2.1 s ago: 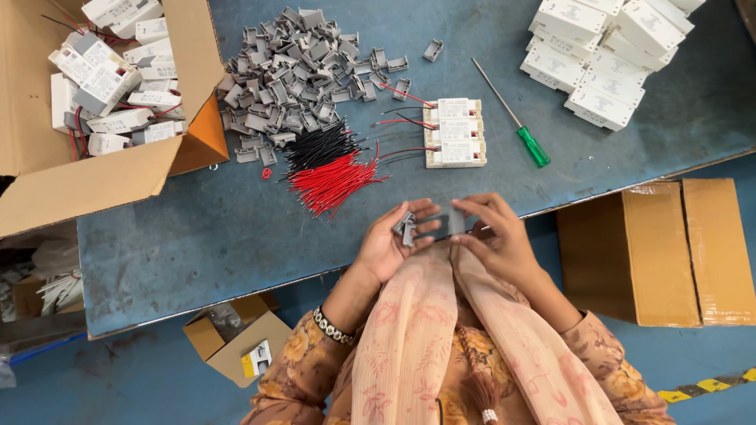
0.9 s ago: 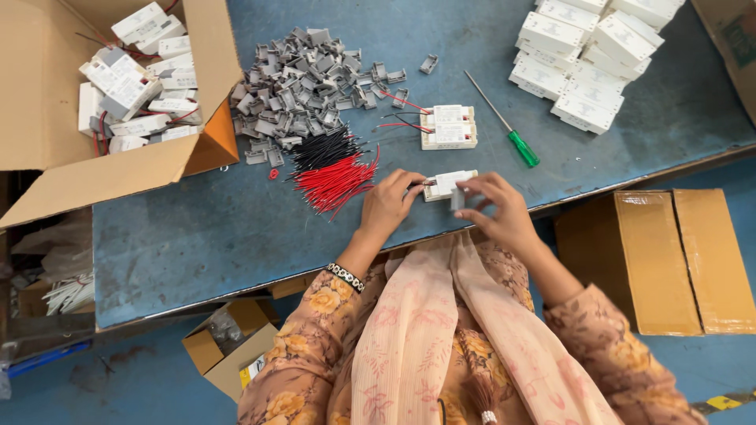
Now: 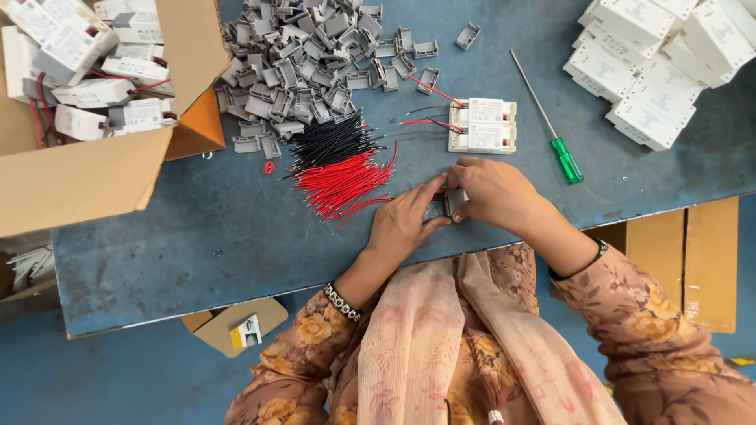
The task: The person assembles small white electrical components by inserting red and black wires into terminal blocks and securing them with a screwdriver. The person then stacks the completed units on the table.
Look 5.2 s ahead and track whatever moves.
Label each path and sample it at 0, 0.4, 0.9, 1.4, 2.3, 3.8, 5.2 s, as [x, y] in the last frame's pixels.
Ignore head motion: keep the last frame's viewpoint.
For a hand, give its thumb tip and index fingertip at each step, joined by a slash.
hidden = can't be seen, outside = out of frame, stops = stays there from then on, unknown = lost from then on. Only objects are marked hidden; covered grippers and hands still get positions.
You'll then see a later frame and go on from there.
gray plastic end cap: [455, 202] [451, 204] [454, 212] [446, 216] [441, 217] hidden hidden
left hand: [448, 224]/[440, 173] [446, 223]/[436, 176] [446, 226]/[447, 191] [453, 227]/[450, 200] [449, 229]/[447, 204] outside [446, 253]/[459, 237]
right hand: [459, 217]/[452, 188] [455, 221]/[448, 188] [455, 229]/[467, 196] [451, 230]/[459, 203] [446, 230]/[457, 207] [499, 228]/[494, 215] [468, 302]/[471, 266]

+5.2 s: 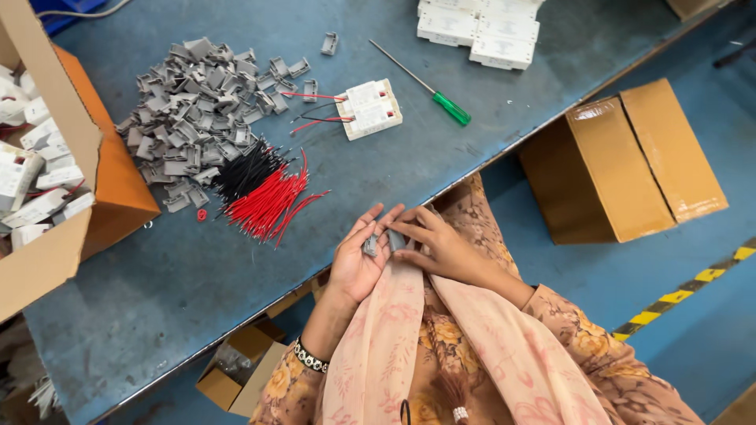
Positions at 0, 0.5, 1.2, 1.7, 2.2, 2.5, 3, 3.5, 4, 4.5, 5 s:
white module with red and black wires: [372, 120] [372, 120] [372, 120] [372, 120] [386, 133] [411, 152] [400, 157] [397, 153] [393, 156] [402, 149] [393, 149]
gray plastic end cap: [397, 241] [413, 290] [410, 293] [401, 146] [395, 102] [410, 122] [386, 159] [381, 161] stops
gray plastic end cap: [370, 246] [361, 276] [342, 268] [331, 176] hidden hidden hidden hidden hidden hidden hidden
left hand: [371, 224]/[381, 206] [366, 250]/[380, 239] [344, 244]/[358, 236] [352, 171]/[355, 161] [361, 128]/[359, 122] [383, 161]/[379, 152] [374, 169]/[368, 163] [377, 175]/[370, 165] [377, 175]/[369, 167] [348, 153]/[346, 144] [359, 147]/[350, 137]
right hand: [401, 258]/[389, 225] [411, 308]/[410, 277] [408, 310]/[407, 280] [401, 164]/[395, 128] [378, 106]/[379, 83] [407, 135]/[404, 102] [395, 171]/[379, 146] [390, 172]/[383, 157] [386, 169]/[372, 151] [369, 128]/[380, 166] [439, 75]/[439, 128]

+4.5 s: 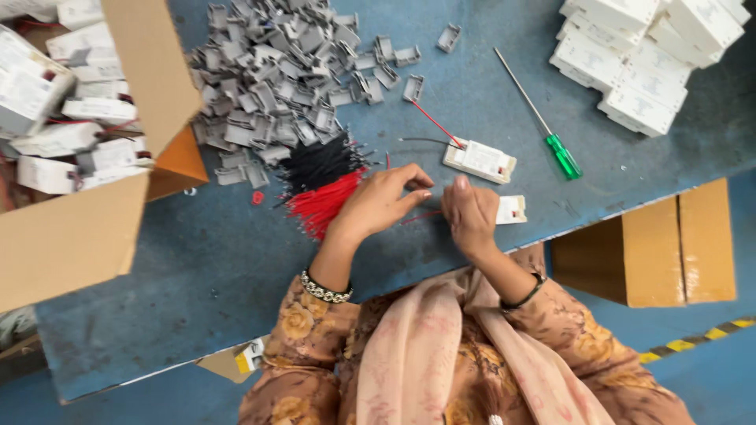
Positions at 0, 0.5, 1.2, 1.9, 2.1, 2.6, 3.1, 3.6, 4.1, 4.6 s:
white module with red and black wires: [496, 210] [488, 209] [400, 203] outside stops
white module with red and black wires: [480, 161] [480, 161] [480, 161] [465, 152] [486, 180] [484, 182] [484, 182] [484, 182] [484, 182] [479, 208]
gray plastic end cap: [464, 210] [468, 210] [380, 193] hidden hidden hidden hidden hidden hidden hidden
gray plastic end cap: hidden hidden hidden [377, 217] [426, 224] [465, 220] [478, 219] [465, 227] [479, 152] [476, 203]
bundle of red wires: [324, 203] [324, 203] [324, 203] [324, 203] [324, 203] [324, 203] [324, 203] [324, 203] [339, 179] [324, 192]
left hand: [430, 193]/[427, 178] [450, 195]/[439, 177] [362, 202]/[363, 187] [353, 165]/[373, 168] [401, 174]/[431, 180] [451, 202]/[474, 195] [471, 232]/[463, 218] [467, 243]/[454, 223] [346, 203]/[346, 196] [450, 212]/[451, 184]
right hand: [465, 177]/[461, 216] [581, 160]/[552, 208] [581, 165]/[563, 205] [457, 167]/[461, 131] [480, 198]/[487, 157] [473, 232]/[469, 214] [481, 234]/[489, 205] [466, 244]/[471, 208] [487, 163]/[480, 135] [485, 216]/[474, 186]

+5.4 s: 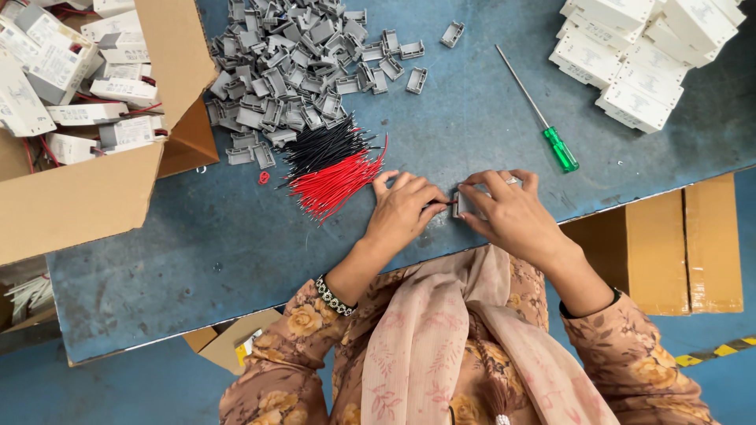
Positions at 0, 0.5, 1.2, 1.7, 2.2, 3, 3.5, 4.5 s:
white module with red and black wires: [480, 202] [481, 205] [484, 210] [482, 210] [480, 210] [490, 230] [489, 221] [31, 105]
gray plastic end cap: [459, 204] [463, 207] [461, 210] [460, 211] [457, 210] [515, 230] [512, 220] outside
left hand: [442, 208]/[443, 201] [440, 209]/[440, 203] [445, 221]/[449, 213] [446, 218]/[447, 212] [445, 217]/[446, 209] [482, 241]/[481, 216] [485, 246]/[481, 211] [240, 166]/[217, 148]
right hand: [465, 221]/[462, 190] [460, 223]/[464, 194] [459, 224]/[474, 204] [457, 222]/[461, 197] [452, 217]/[460, 198] [485, 243]/[498, 221] [479, 231]/[493, 204] [492, 197]/[488, 190]

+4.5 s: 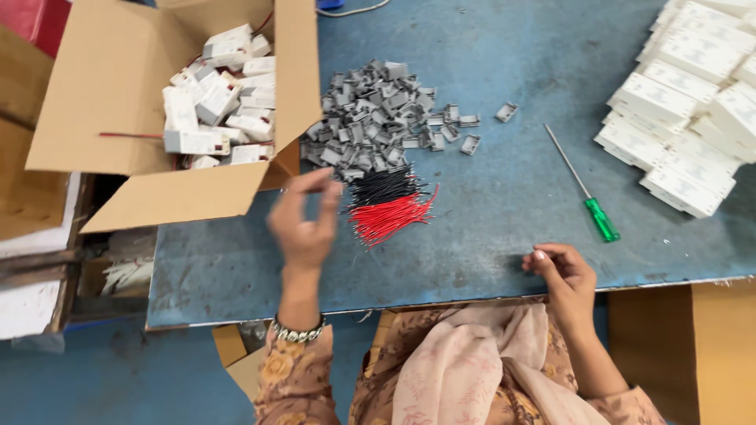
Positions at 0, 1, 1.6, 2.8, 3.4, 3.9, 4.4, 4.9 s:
white rectangular module: hidden hidden hidden [595, 156] [564, 168] [511, 211] [499, 228] [496, 227]
white rectangular module: hidden hidden hidden [615, 117] [599, 139] [577, 134] [558, 230] [534, 266]
left hand: [336, 185]/[325, 169] [491, 287]/[485, 236] [573, 231]/[603, 168] [580, 171]/[605, 115] [551, 181]/[567, 127] [493, 222]/[512, 191] [483, 254]/[493, 217] [478, 246]/[489, 211]
right hand: [539, 255]/[536, 249] [512, 261]/[517, 256] [671, 90]/[698, 67] [594, 128]/[627, 82] [608, 117]/[630, 106] [567, 155]/[592, 121] [570, 234]/[574, 216] [558, 251]/[543, 253]

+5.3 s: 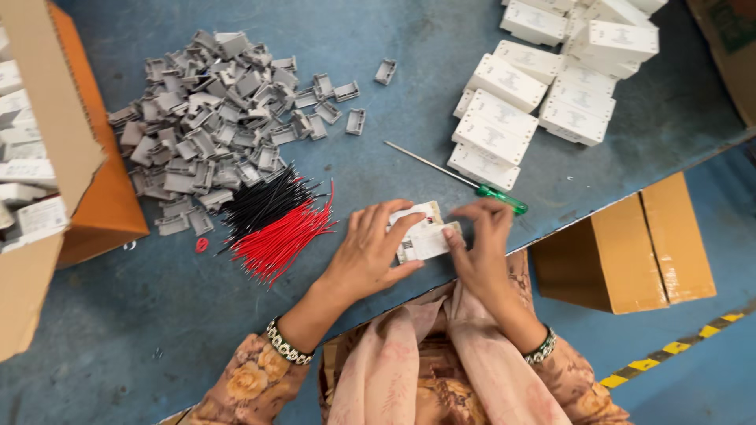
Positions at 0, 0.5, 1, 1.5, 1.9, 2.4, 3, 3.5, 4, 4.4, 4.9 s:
white rectangular module: [412, 218] [396, 209] [394, 197] [392, 201] [392, 201] [389, 188] [379, 161] stops
white rectangular module: [430, 241] [418, 231] [415, 217] [414, 218] [414, 218] [413, 207] [401, 182] stops
white rectangular module: [501, 117] [502, 120] [508, 177] [465, 222] [453, 245] [419, 234] [417, 204] stops
white rectangular module: [490, 139] [488, 142] [551, 178] [489, 251] [446, 280] [428, 262] [417, 230] stops
white rectangular module: [488, 158] [488, 158] [488, 158] [488, 158] [488, 158] [488, 158] [496, 145] [533, 168] [444, 271] [427, 260] [429, 255]
white rectangular module: [482, 172] [482, 172] [482, 172] [482, 172] [482, 172] [482, 172] [488, 169] [575, 176] [482, 256] [524, 250] [451, 283]
left hand: [423, 268]/[422, 210] [408, 254]/[403, 203] [410, 241]/[400, 193] [434, 289]/[424, 218] [429, 305]/[436, 237] [426, 283]/[424, 216] [413, 247]/[407, 206] [413, 249]/[408, 211] [432, 282]/[442, 229] [418, 280]/[409, 241] [419, 268]/[409, 227]
right hand: [446, 228]/[458, 209] [479, 162]/[507, 121] [585, 176]/[513, 162] [494, 271]/[461, 224] [457, 297]/[484, 236] [434, 278]/[446, 213] [484, 187]/[517, 139] [609, 181]/[526, 174] [508, 248]/[457, 253] [534, 266]/[504, 235] [458, 300]/[464, 271]

